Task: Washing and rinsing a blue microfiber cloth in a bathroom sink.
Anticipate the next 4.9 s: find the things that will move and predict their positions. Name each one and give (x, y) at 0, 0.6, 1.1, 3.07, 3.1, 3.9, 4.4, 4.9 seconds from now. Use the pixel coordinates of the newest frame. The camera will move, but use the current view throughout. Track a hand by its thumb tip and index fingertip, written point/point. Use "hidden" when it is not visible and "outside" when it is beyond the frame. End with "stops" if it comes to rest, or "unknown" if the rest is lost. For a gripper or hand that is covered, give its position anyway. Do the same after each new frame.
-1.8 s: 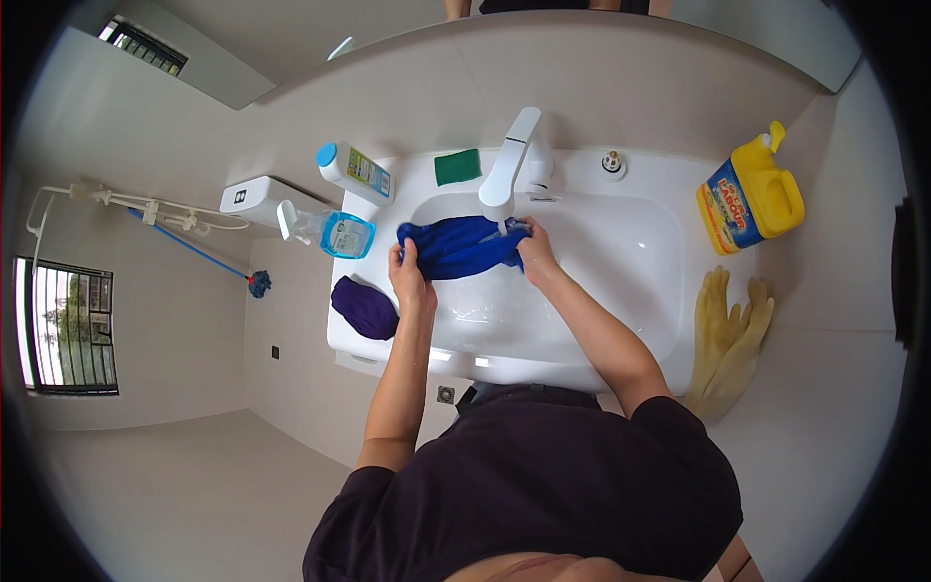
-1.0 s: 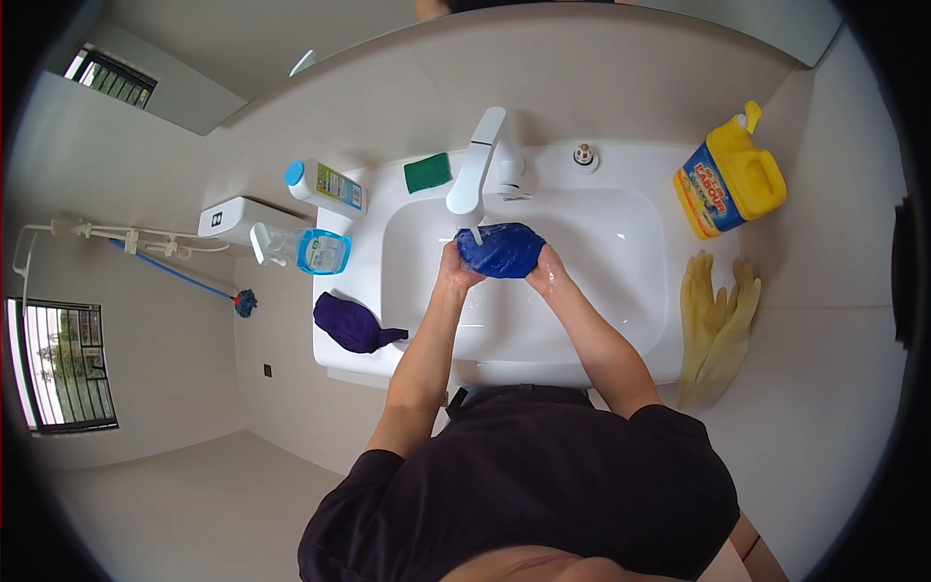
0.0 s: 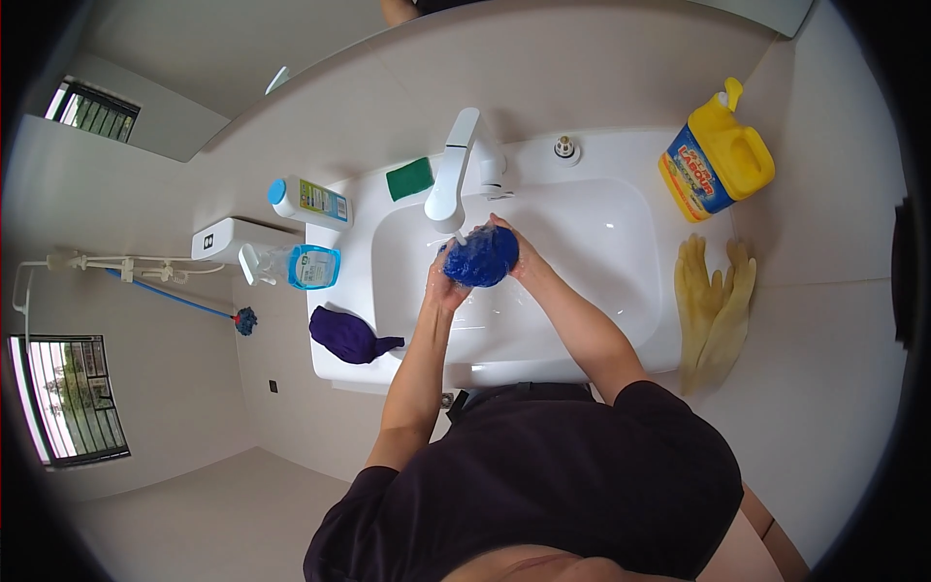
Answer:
blue microfiber cloth: (482, 256) (463, 266) (475, 245) (526, 295) (526, 295) (491, 292) (448, 324) (447, 324)
sink drain stopper: (566, 148) (566, 148) (566, 148) (566, 148) (566, 148) (566, 148) (566, 144) (541, 222)
left hand: (453, 239)/(473, 236) (453, 280)/(458, 258) (455, 225)/(485, 235) (562, 321)/(560, 316) (563, 321)/(560, 315) (468, 280)/(461, 271) (421, 303)/(421, 305) (421, 307)/(422, 309)
right hand: (495, 215)/(480, 222) (456, 241)/(454, 231) (460, 296)/(454, 292) (497, 288)/(509, 293) (496, 289)/(509, 293) (500, 267)/(494, 269) (550, 181)/(556, 149) (531, 232)/(536, 214)

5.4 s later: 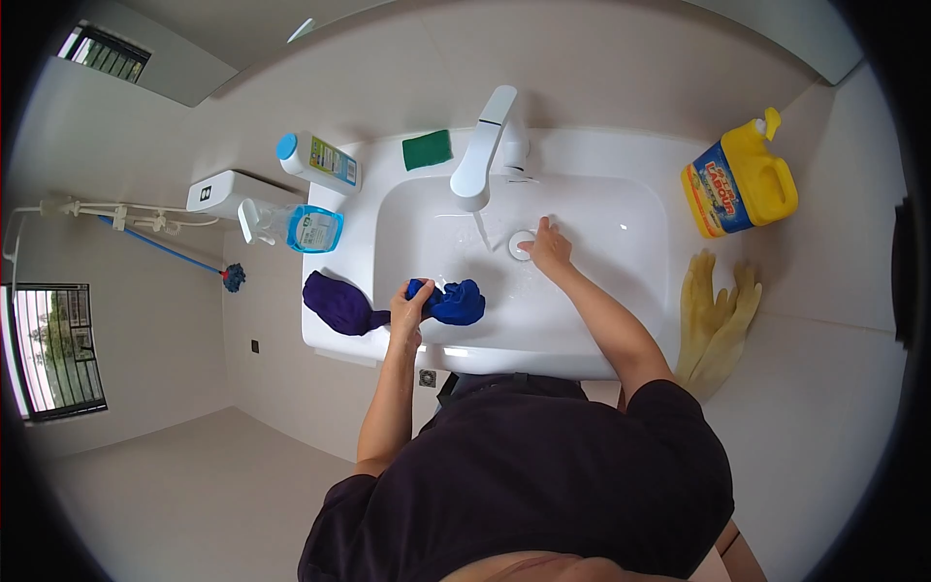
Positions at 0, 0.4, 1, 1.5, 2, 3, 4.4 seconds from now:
blue microfiber cloth: (452, 301) (461, 296) (499, 245) (497, 230) (475, 255) (466, 280) (505, 259)
left hand: (430, 283)/(428, 284) (440, 276)/(438, 275) (484, 220)/(481, 215) (462, 210)/(468, 208) (443, 221)/(452, 229) (455, 273)/(448, 228) (439, 316)/(429, 281)
right hand: (520, 246)/(543, 224) (520, 243)/(540, 226) (520, 237)/(515, 244) (513, 219)/(516, 222) (492, 262)/(505, 236) (492, 293)/(482, 288) (570, 306)/(565, 260)

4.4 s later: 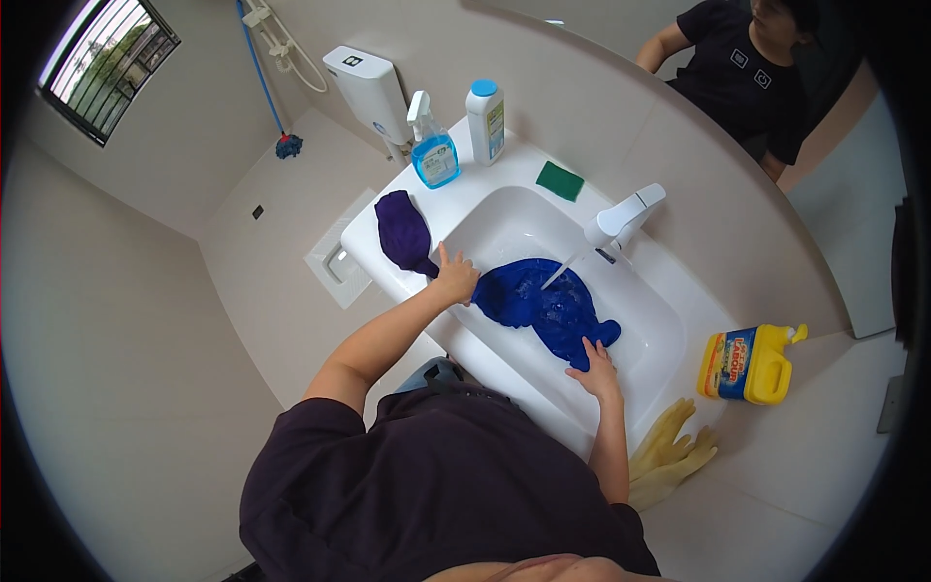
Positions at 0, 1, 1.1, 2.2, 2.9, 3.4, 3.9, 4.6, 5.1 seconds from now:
left hand: (463, 307)/(475, 276) (466, 286)/(463, 278) (466, 286)/(463, 278) (418, 161)/(400, 137) (424, 166)/(403, 138) (525, 304)/(525, 298) (540, 283)/(544, 263) (537, 301)/(543, 277) (538, 302)/(539, 277)
right hand: (566, 375)/(587, 339) (569, 322)/(573, 323) (570, 323)/(574, 324) (566, 322)/(570, 323) (567, 323)/(571, 324) (568, 325)/(572, 323) (559, 324)/(565, 305) (546, 319)/(555, 289) (545, 318)/(554, 289)

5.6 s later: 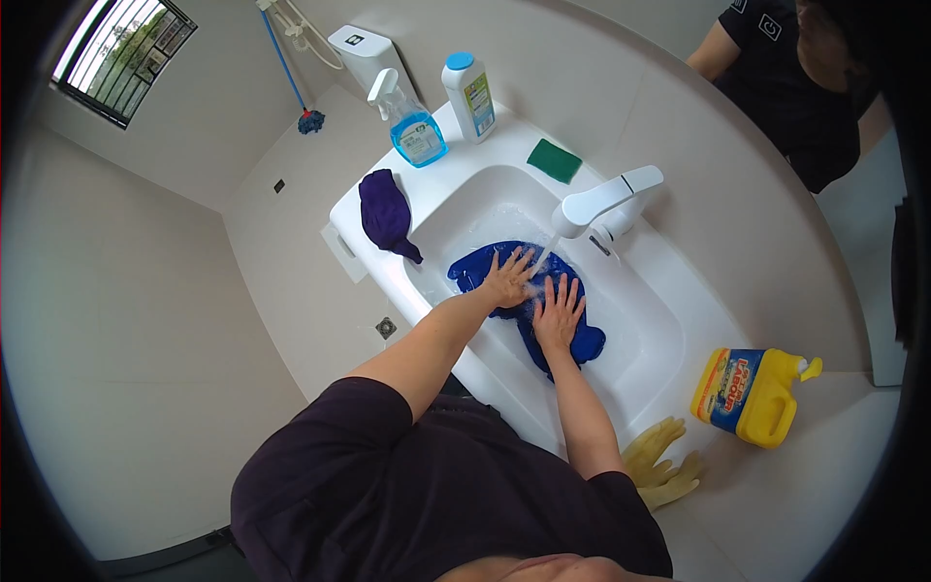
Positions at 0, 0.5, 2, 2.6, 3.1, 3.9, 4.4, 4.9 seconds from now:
white cleaner bottle with blue cap: (470, 97) (470, 97) (470, 97) (470, 97) (470, 97) (469, 98) (480, 177) (468, 243)

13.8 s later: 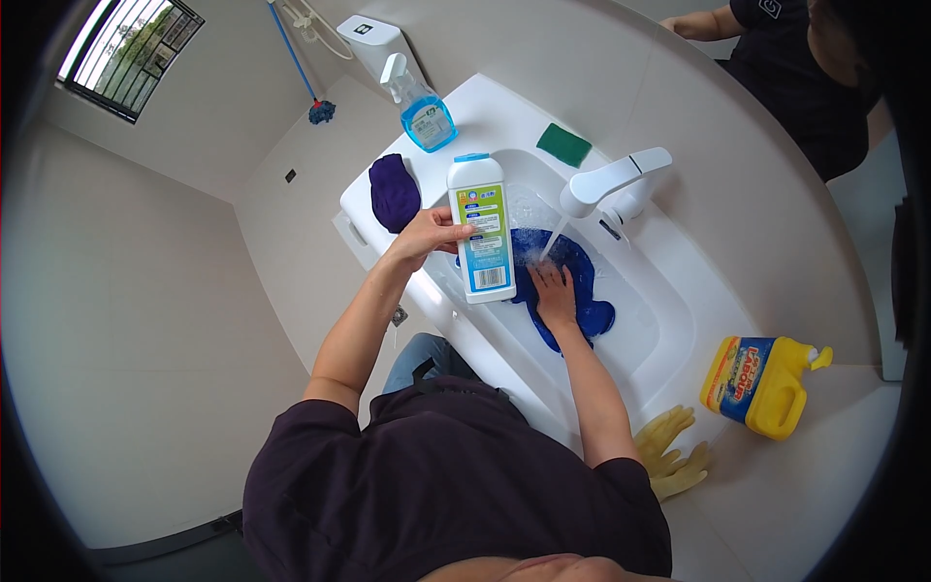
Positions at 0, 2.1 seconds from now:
white cleaner bottle with blue cap: (482, 228) (481, 93)
left hand: (473, 228)/(475, 223) (497, 99)/(477, 101)

